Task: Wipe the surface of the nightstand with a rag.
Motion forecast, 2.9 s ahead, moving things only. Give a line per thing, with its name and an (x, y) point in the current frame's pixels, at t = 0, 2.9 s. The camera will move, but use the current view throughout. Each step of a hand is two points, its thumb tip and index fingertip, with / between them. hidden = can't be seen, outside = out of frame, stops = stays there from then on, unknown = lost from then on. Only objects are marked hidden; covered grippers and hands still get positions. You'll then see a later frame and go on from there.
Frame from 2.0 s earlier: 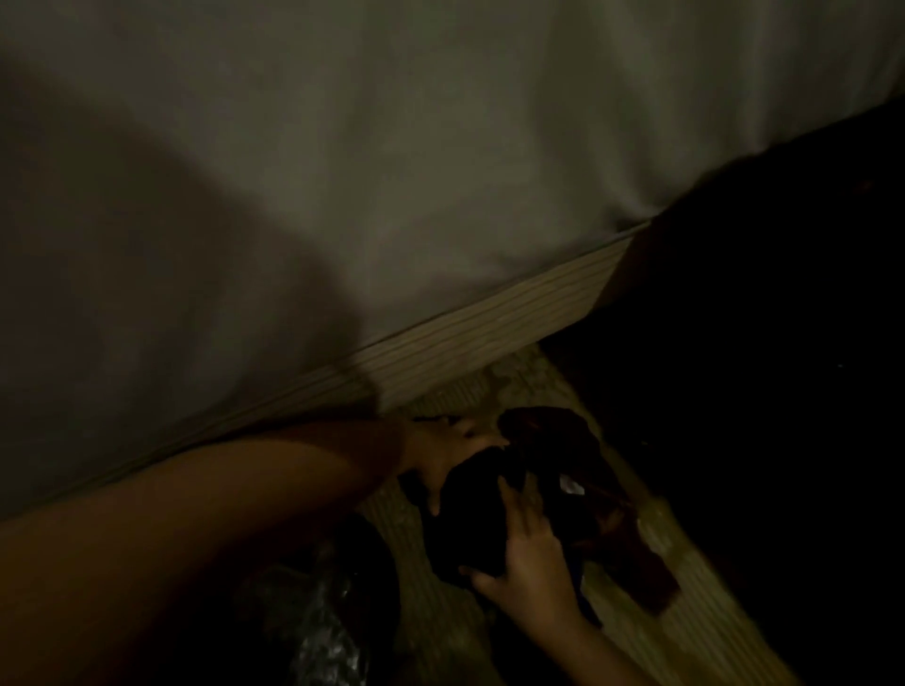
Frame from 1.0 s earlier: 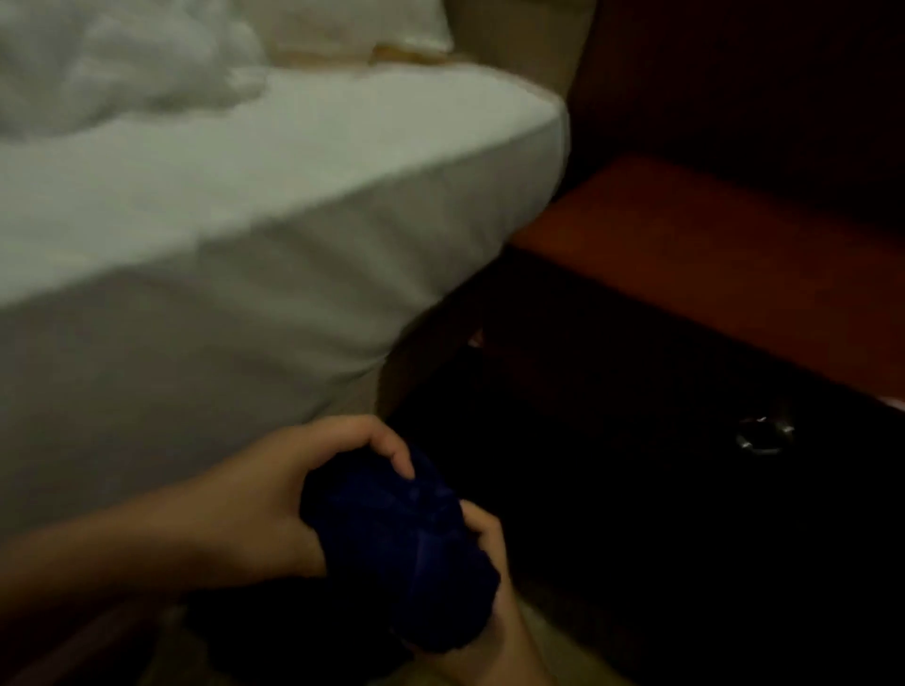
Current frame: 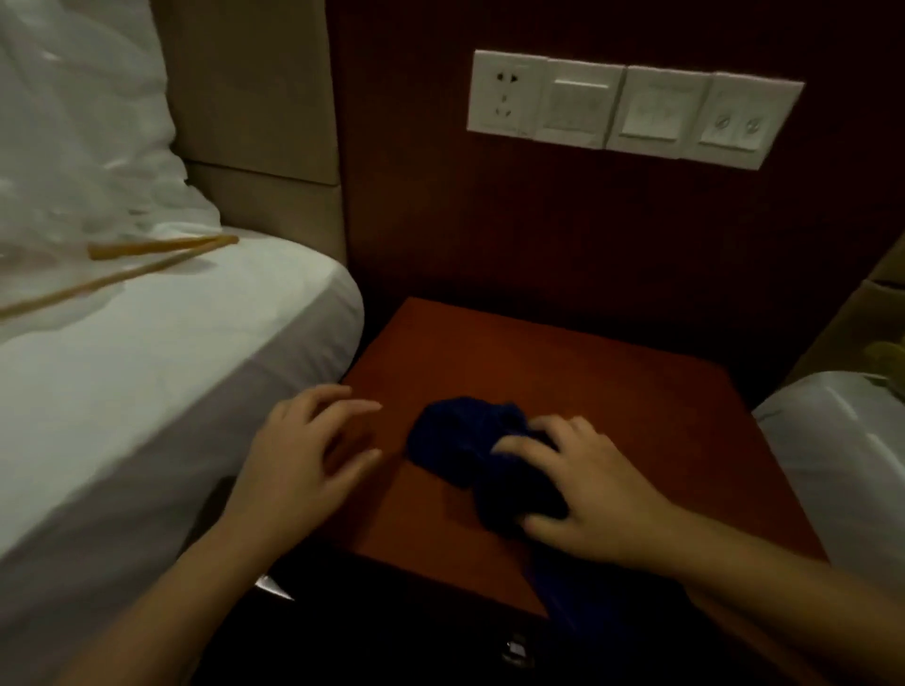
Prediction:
blue rag: (509, 481) (477, 343)
left hand: (384, 448)/(383, 408) (341, 411)/(330, 373)
right hand: (511, 508)/(490, 441) (386, 351)/(393, 339)

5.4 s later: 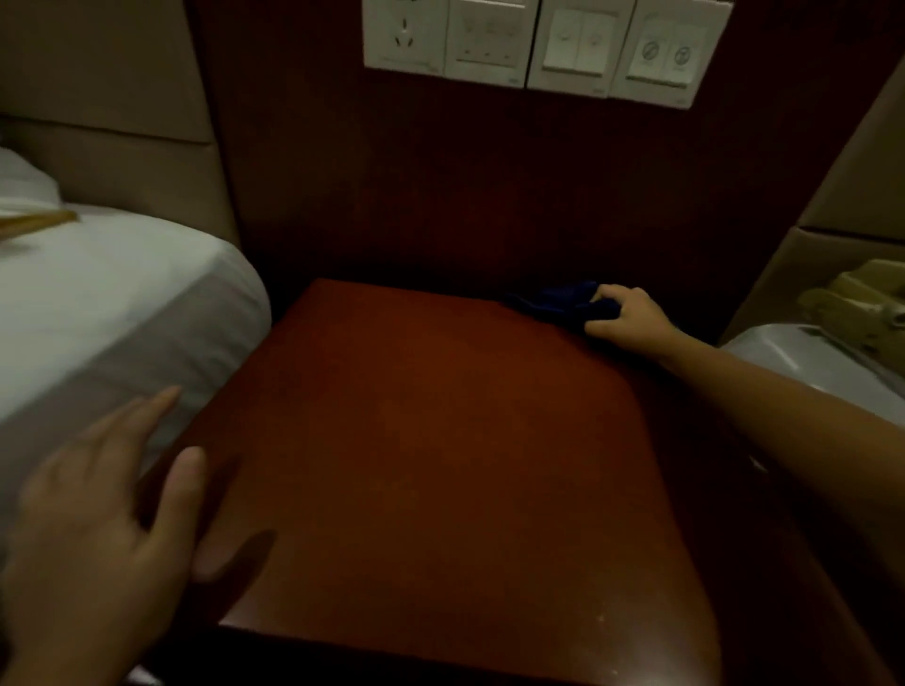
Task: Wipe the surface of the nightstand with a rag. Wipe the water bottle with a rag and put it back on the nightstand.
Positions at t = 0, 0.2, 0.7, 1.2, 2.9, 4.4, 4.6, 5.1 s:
blue rag: (568, 304) (560, 309) (523, 372) (383, 653) outside hidden hidden hidden
brown rag: hidden hidden hidden hidden outside hidden (625, 494) (623, 548)
left hand: (202, 446)/(162, 380) (206, 446)/(175, 385) (234, 455)/(193, 389) outside/(315, 568) outside unknown
right hand: (581, 326)/(584, 316) (569, 331)/(570, 320) (492, 400)/(488, 383) outside/(335, 592) outside unknown

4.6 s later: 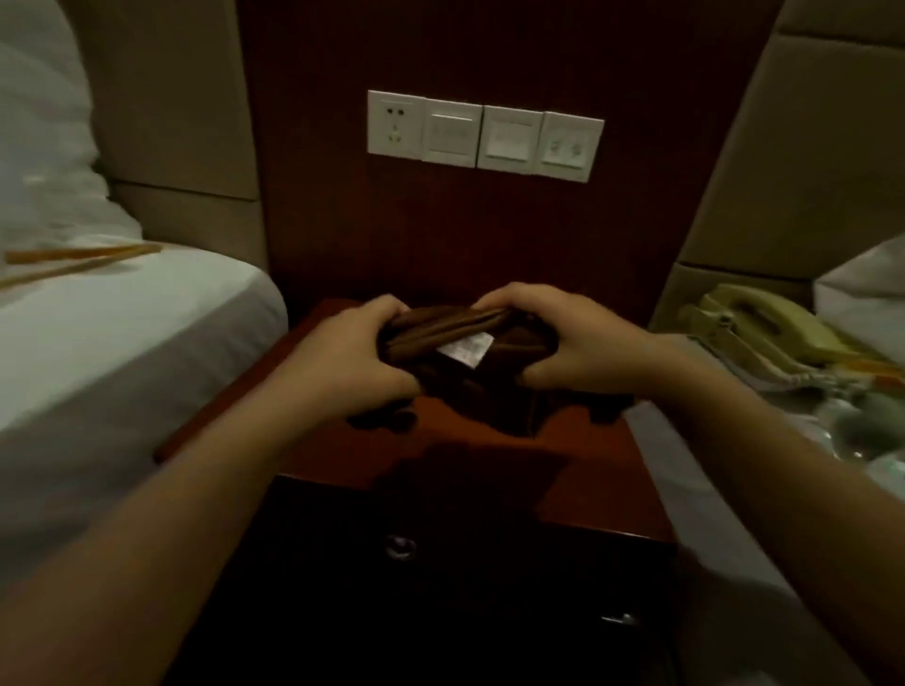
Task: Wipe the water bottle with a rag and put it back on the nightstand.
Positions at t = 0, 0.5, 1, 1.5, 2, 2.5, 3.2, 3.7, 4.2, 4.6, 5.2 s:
brown rag: (474, 368) (505, 439) (519, 337) (537, 341) (506, 357) (504, 407) (481, 437) (448, 436) (494, 439) (491, 448) (481, 456)
clear water bottle with white cap: (870, 438) (870, 438) (870, 438) (870, 438) (870, 438) (870, 438) (870, 438) (870, 438) (870, 438) outside (564, 390)
left hand: (422, 388)/(428, 339) (487, 404)/(484, 384) (489, 237)/(487, 234) (441, 340)/(444, 341) (493, 329)/(476, 335) (524, 383)/(524, 401) (509, 366)/(515, 340) (570, 440)/(554, 358) (613, 458)/(597, 365) (540, 440)/(499, 343) (469, 385)/(501, 352)
right hand: (508, 373)/(470, 314) (513, 404)/(498, 392) (527, 195)/(511, 190) (576, 197)/(556, 193) (606, 226)/(590, 221) (568, 289)/(555, 289) (549, 304)/(542, 301) (605, 370)/(602, 341) (838, 457)/(896, 400) (861, 495)/(869, 414) (533, 407)/(558, 330)

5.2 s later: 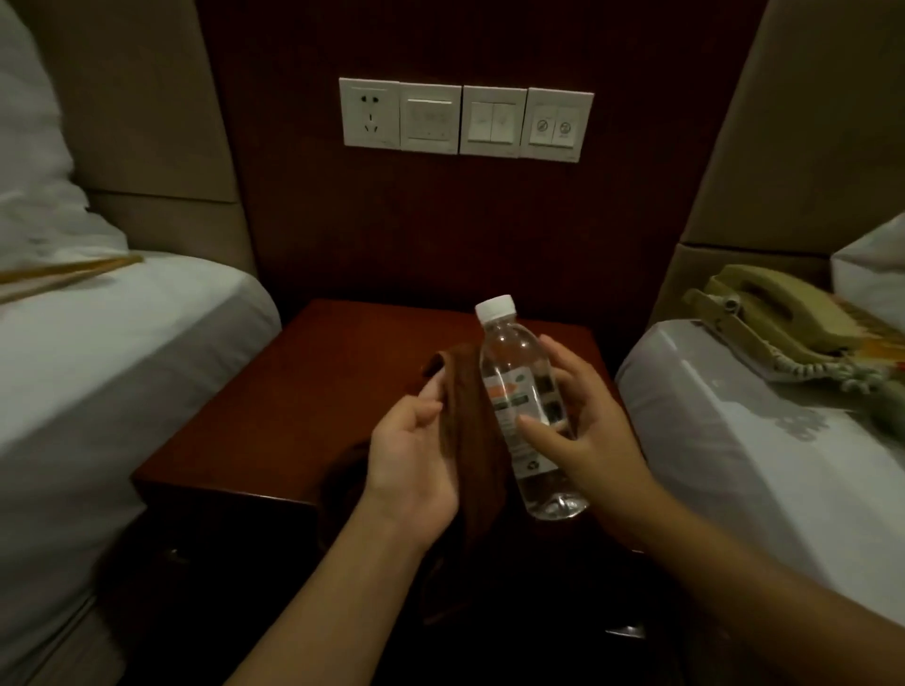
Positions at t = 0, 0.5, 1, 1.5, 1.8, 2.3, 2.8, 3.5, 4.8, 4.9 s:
brown rag: (460, 474) (414, 478) (420, 472) (412, 471) (404, 475) (405, 494) (412, 486) (402, 486) (398, 477) (395, 479)
clear water bottle with white cap: (527, 417) (544, 411) (540, 412) (529, 395) (501, 398) (496, 397) (503, 395) (512, 393) (557, 330) (549, 338)
left hand: (445, 397)/(479, 360) (512, 385)/(479, 359) (600, 407)/(498, 303) (575, 377)/(453, 282) (526, 367)/(432, 276) (523, 371)/(460, 301) (544, 389)/(482, 297) (539, 409)/(478, 313) (552, 395)/(503, 335) (550, 399)/(498, 341)
right hand: (514, 418)/(539, 334) (526, 424)/(562, 341) (550, 419)/(570, 349) (495, 459)/(544, 360) (492, 445)/(504, 362) (509, 436)/(500, 383) (517, 441)/(515, 378) (500, 450)/(493, 376) (508, 394)/(558, 324) (503, 397)/(554, 322)

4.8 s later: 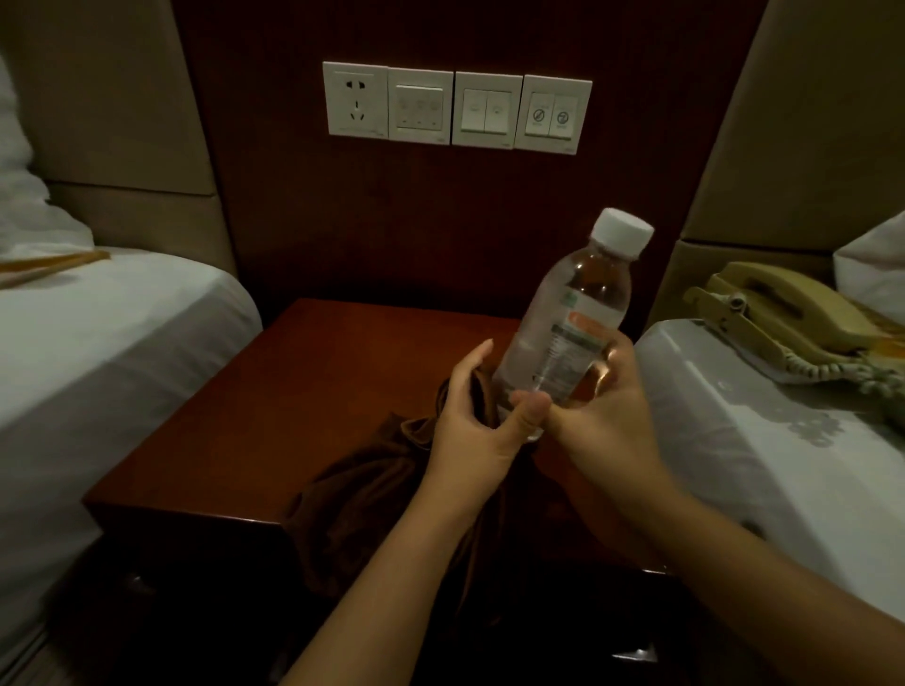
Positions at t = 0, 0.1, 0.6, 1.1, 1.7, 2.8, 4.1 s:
brown rag: (389, 495) (385, 496) (399, 485) (415, 444) (415, 450) (489, 496) (397, 444)
clear water bottle with white cap: (566, 328) (556, 338) (640, 245) (566, 277) stops
clear water bottle with white cap: hidden hidden hidden hidden hidden outside (550, 371)
left hand: (562, 401)/(503, 335) (558, 406)/(497, 341) (559, 413)/(495, 336) (569, 416)/(504, 334) (568, 415)/(504, 334) (670, 460)/(606, 362) (425, 368)/(376, 308)
right hand: (511, 401)/(563, 322) (504, 403)/(559, 320) (583, 281)/(654, 237) (543, 306)/(581, 260) (569, 300)/(633, 263) outside (550, 366)/(583, 299)

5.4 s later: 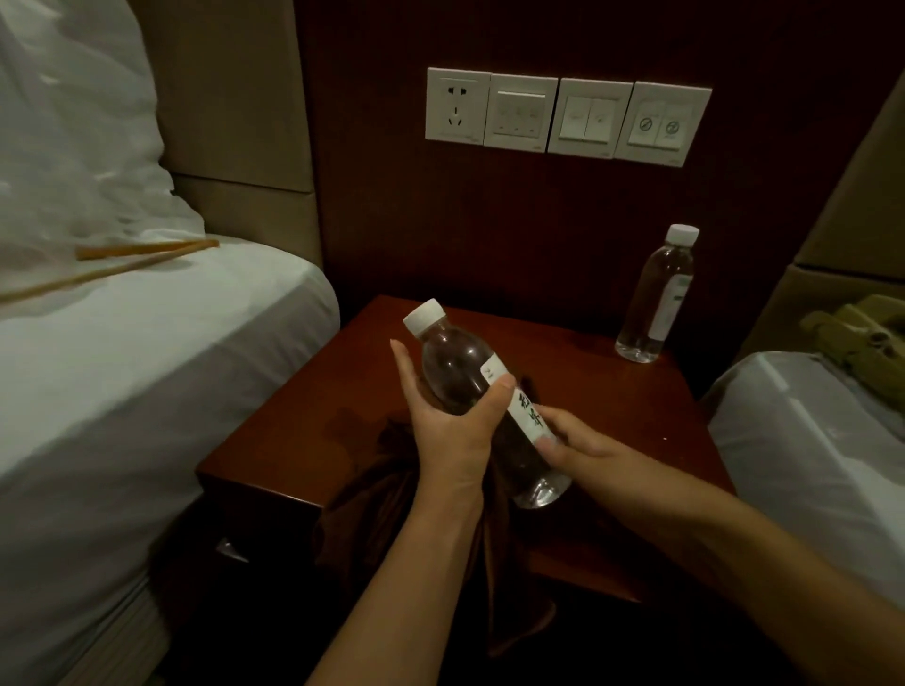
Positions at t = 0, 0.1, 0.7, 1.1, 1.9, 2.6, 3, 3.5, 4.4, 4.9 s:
brown rag: (410, 516) (410, 518) (401, 522) (421, 510) (428, 519) (430, 522) (420, 516) (424, 496) (433, 458) (427, 463)
clear water bottle with white cap: (492, 410) (493, 412) (495, 418) (505, 440) (489, 416) (472, 400) (521, 408) (571, 342) (590, 288) (586, 285)
left hand: (514, 383)/(403, 334) (510, 380)/(398, 332) (493, 373)/(383, 344) (466, 365)/(371, 353) (457, 357)/(381, 357) (514, 378)/(449, 350) (574, 413)/(449, 325) (563, 388)/(495, 338) (555, 390)/(508, 346) (551, 389)/(508, 345)
right hand: (532, 424)/(512, 398) (526, 444)/(512, 395) (510, 490)/(519, 405) (542, 455)/(527, 410) (511, 483)/(531, 379) (503, 481)/(519, 373) (543, 471)/(531, 387) (526, 414)/(569, 350) (554, 322)/(606, 294) (586, 336)/(626, 297)

